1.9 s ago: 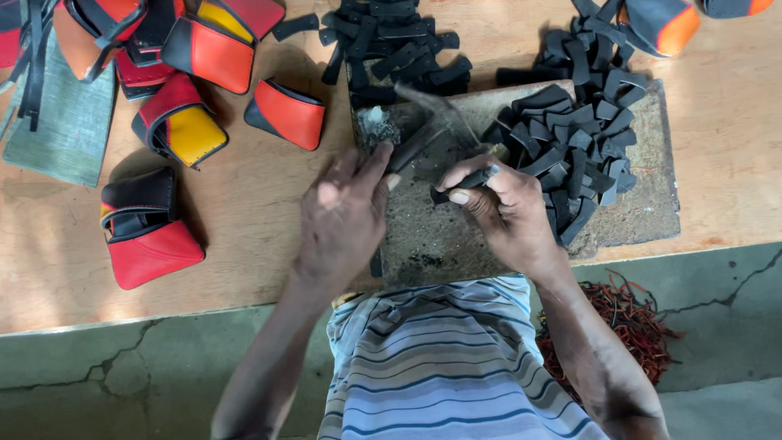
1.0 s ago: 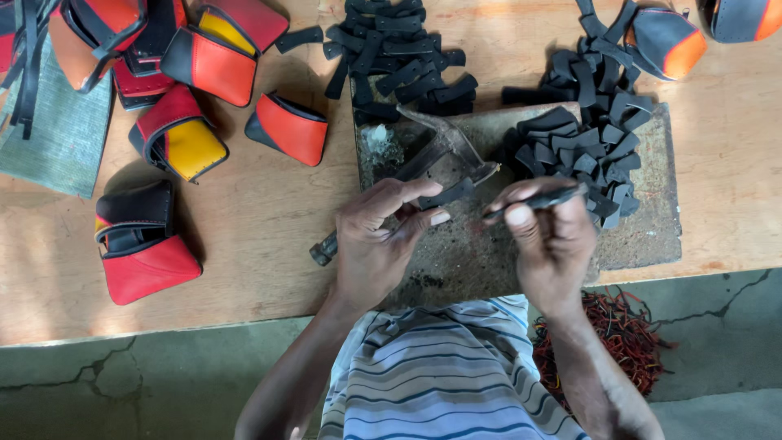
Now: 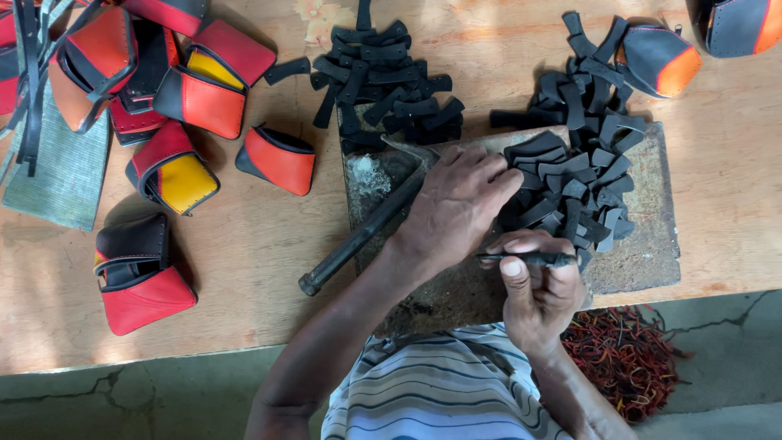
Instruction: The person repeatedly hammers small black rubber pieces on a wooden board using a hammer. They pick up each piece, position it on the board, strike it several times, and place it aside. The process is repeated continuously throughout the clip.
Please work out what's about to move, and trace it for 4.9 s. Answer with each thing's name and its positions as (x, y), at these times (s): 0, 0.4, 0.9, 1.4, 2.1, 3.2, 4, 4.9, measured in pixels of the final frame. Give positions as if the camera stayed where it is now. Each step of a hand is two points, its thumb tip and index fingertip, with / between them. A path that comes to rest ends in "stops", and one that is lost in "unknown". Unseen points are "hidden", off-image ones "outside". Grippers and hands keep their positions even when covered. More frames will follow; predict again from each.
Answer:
metal hammer: (389, 208) (389, 208) (389, 208) (389, 208) (389, 208) (389, 208) (389, 208) (334, 235)
metal hole punch: (528, 258) (532, 253) (546, 246) (536, 257) (477, 238) (441, 241) (435, 239) (434, 241)
black rubber piece: hidden hidden (502, 192) (435, 242) (430, 243) (413, 248) stops
left hand: (495, 201)/(510, 181) (507, 200)/(518, 179) (474, 194)/(484, 180) (423, 263)/(412, 213) (418, 261)/(403, 200) (409, 273)/(379, 201) (311, 233)/(298, 203) (282, 298)/(276, 247)
right hand: (509, 262)/(517, 247) (512, 257)/(518, 242) (533, 252)/(537, 233) (509, 257)/(517, 242) (456, 246)/(457, 231) (421, 252)/(425, 239) (416, 250)/(419, 243) (421, 252)/(418, 246)

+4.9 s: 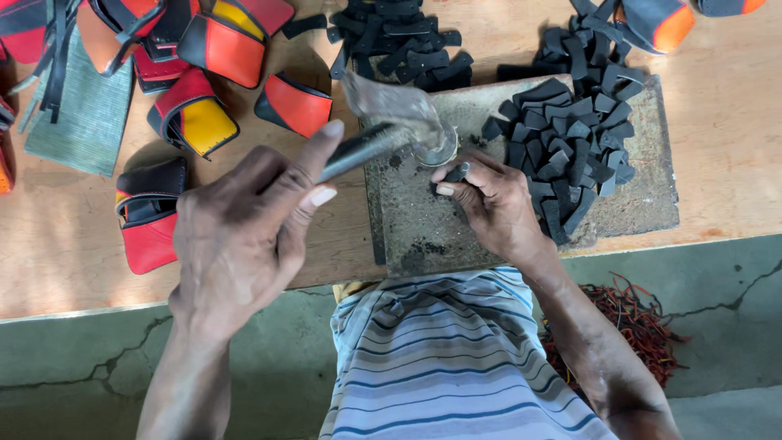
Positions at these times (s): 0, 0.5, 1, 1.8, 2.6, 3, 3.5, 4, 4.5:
metal hammer: (373, 142) (364, 76) (408, 87) (403, 126) (403, 126) (403, 126) (385, 149) (395, 133) (404, 136)
metal hole punch: (456, 175) (457, 177) (463, 169) (538, 138) (487, 164) (467, 135) (405, 106) (490, 125) (484, 166)
black rubber piece: (437, 189) (437, 189) (437, 189) (453, 175) (449, 182) (435, 185) (435, 185) (435, 185) (446, 184)
left hand: (326, 195)/(328, 133) (321, 175)/(327, 83) (371, 144)/(373, 90) (435, 184)/(458, 154) (430, 187)/(446, 167) (396, 168)/(399, 146) (382, 182)/(369, 146) (401, 181)/(380, 137) (434, 204)/(432, 188)
right hand: (443, 187)/(441, 178) (450, 183)/(450, 178) (444, 185)/(444, 177) (516, 142)/(520, 132) (468, 172)/(470, 159) (448, 145)/(454, 129) (390, 109)/(399, 99) (465, 133)/(468, 121) (467, 172)/(468, 156)

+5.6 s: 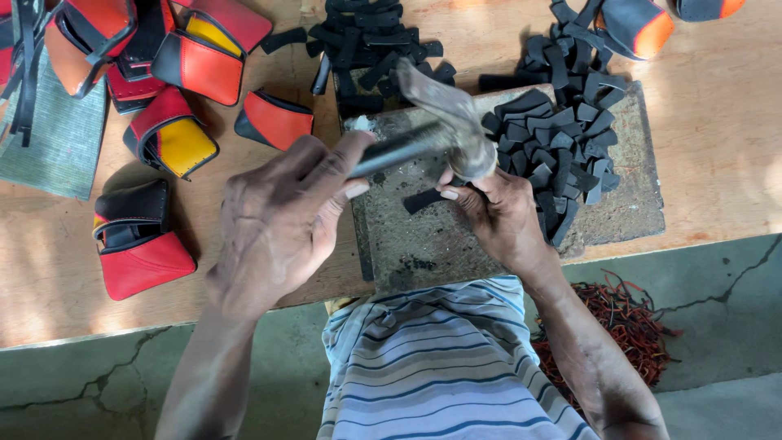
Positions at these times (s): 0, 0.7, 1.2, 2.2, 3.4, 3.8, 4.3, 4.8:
metal hammer: (406, 145) (379, 127) (398, 145) (355, 128) (341, 136) (359, 151) (360, 140) (294, 105)
metal hole punch: (459, 180) (457, 182) (481, 169) (436, 184) (429, 189) (422, 186) (429, 183) (433, 188)
left hand: (360, 189)/(366, 131) (392, 187)/(354, 128) (407, 217)/(375, 146) (345, 166)/(333, 138) (323, 178)/(310, 145) (316, 195)/(307, 143) (285, 199)/(300, 145) (256, 223)/(311, 163)
right hand: (444, 190)/(445, 180) (442, 194)/(444, 184) (460, 177)/(466, 171) (419, 198)/(419, 188) (412, 198)/(416, 188) (411, 197)/(411, 188) (419, 196)/(418, 188) (425, 198)/(421, 190)

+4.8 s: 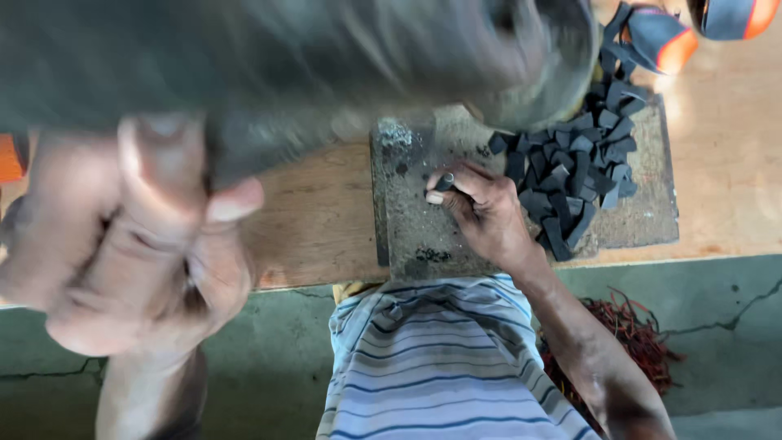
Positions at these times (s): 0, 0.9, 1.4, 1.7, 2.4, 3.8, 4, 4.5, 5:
metal hammer: (318, 92) (372, 111) stops
metal hole punch: (445, 182) (487, 162) (507, 171) (502, 179) (640, 123) (392, 102) (450, 73) (532, 150) (493, 146)
black rubber piece: hidden hidden hidden hidden hidden hidden (441, 203) (447, 172) (449, 179)
black rubber piece: hidden hidden hidden hidden hidden hidden (463, 187) (505, 187) (580, 220)
left hand: (278, 202)/(336, 146) (423, 197)/(421, 172) (418, 127)/(434, 114) (478, 134)/(484, 130) (503, 186)/(505, 174) (454, 337)/(477, 324) (431, 214)/(443, 201) (439, 179)/(440, 168) (432, 197)/(440, 172)
right hand: (436, 191)/(433, 184) (469, 170)/(470, 156) (489, 177)/(498, 166) (483, 185)/(494, 172) (587, 117)/(601, 116) (385, 113)/(391, 104) (422, 85)/(430, 80) (523, 151)/(532, 143) (481, 150)/(491, 141)

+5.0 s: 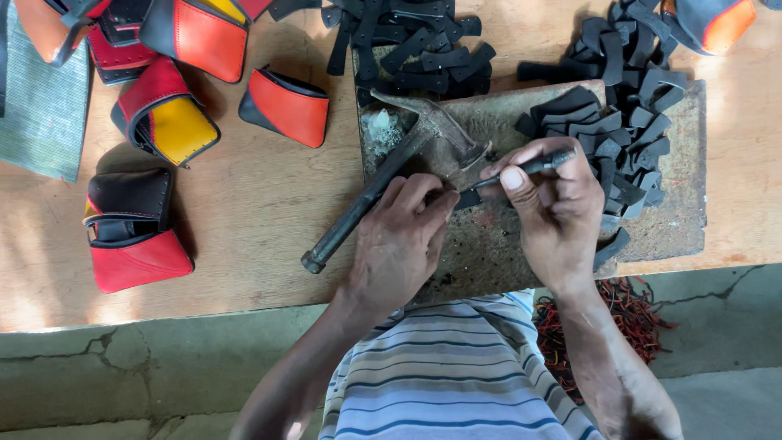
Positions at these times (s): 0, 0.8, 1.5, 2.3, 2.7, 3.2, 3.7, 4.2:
metal hammer: (389, 169) (389, 169) (389, 169) (364, 160) (384, 207) (411, 207) (421, 119) (388, 146)
metal hole punch: (523, 169) (477, 179) (461, 187) (449, 187) (447, 191) (470, 184) (493, 178) (548, 154)
black rubber piece: (464, 199) (437, 195) (437, 195) (437, 195) (437, 195) (437, 195) (437, 195) (455, 198)
left hand: (444, 221)/(456, 194) (398, 200)/(374, 145) (352, 181)/(341, 158) (334, 214)/(319, 164) (338, 254)/(354, 192) (341, 257)/(369, 191) (410, 162)/(403, 112) (458, 188)/(473, 163)
right hand: (508, 173)/(520, 162) (452, 188)/(460, 173) (453, 198)/(447, 187) (446, 202)/(435, 189) (441, 202)/(432, 188) (435, 198)/(437, 181) (466, 191)/(467, 175) (533, 159)/(536, 141)

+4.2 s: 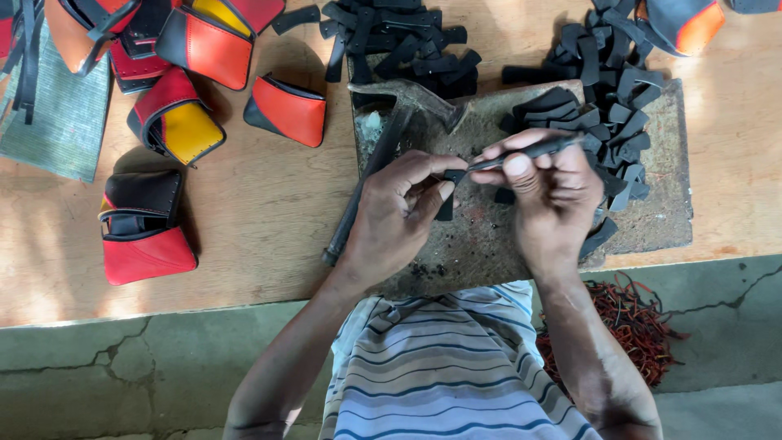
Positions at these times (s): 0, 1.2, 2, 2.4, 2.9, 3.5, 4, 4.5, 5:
metal hammer: (384, 149) (384, 149) (392, 121) (419, 134) (431, 135) (393, 98) (417, 122) stops
metal hole punch: (525, 153) (484, 179) (475, 178) (473, 178) (477, 175) (475, 177) (532, 147) (459, 175) (451, 177)
black rubber piece: (446, 198) (454, 194) (431, 191) stops
left hand: (447, 188)/(459, 164) (450, 189)/(446, 174) (357, 172)/(350, 136) (344, 177)/(359, 122) (410, 168)/(400, 124) (368, 157)/(359, 108) (419, 187)/(383, 129) (411, 175)/(389, 143) (401, 165)/(387, 145)
right hand: (512, 157)/(514, 142) (464, 187)/(469, 176) (460, 189)/(462, 180) (459, 190)/(459, 174) (461, 188)/(464, 181) (463, 191)/(459, 181) (506, 155)/(510, 145) (438, 189)/(440, 178) (434, 188)/(439, 180)

